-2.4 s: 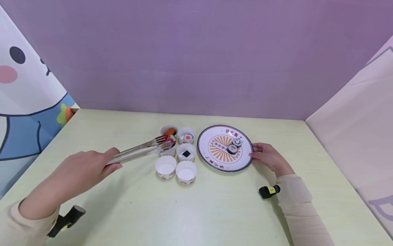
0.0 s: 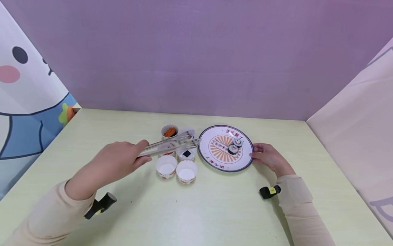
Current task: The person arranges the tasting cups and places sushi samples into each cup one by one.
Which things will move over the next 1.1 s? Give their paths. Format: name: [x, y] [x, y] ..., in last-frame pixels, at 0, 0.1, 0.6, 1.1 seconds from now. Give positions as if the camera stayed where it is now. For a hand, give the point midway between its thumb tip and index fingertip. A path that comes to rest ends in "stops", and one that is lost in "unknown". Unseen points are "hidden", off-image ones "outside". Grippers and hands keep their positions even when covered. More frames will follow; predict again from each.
metal tongs: [166, 146] [170, 146] [182, 150] [197, 150]
left hand: [146, 158] [149, 158] [162, 159] [176, 159]

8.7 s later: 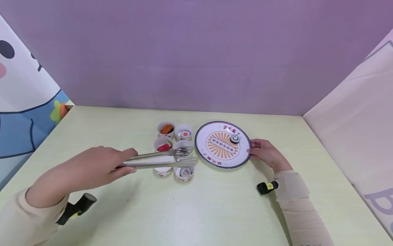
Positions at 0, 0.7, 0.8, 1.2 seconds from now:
metal tongs: [157, 160] [175, 142] [177, 141] [187, 138]
left hand: [134, 170] [154, 151] [157, 149] [166, 148]

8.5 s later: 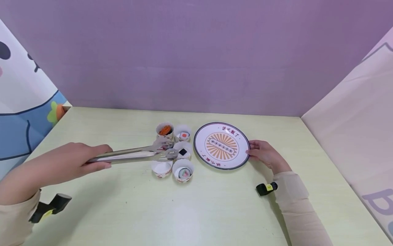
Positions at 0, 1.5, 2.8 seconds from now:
metal tongs: [131, 155] [123, 160] [123, 136]
small black and white sushi roll: [171, 152] [162, 165] [162, 166]
left hand: [107, 166] [102, 170] [109, 151]

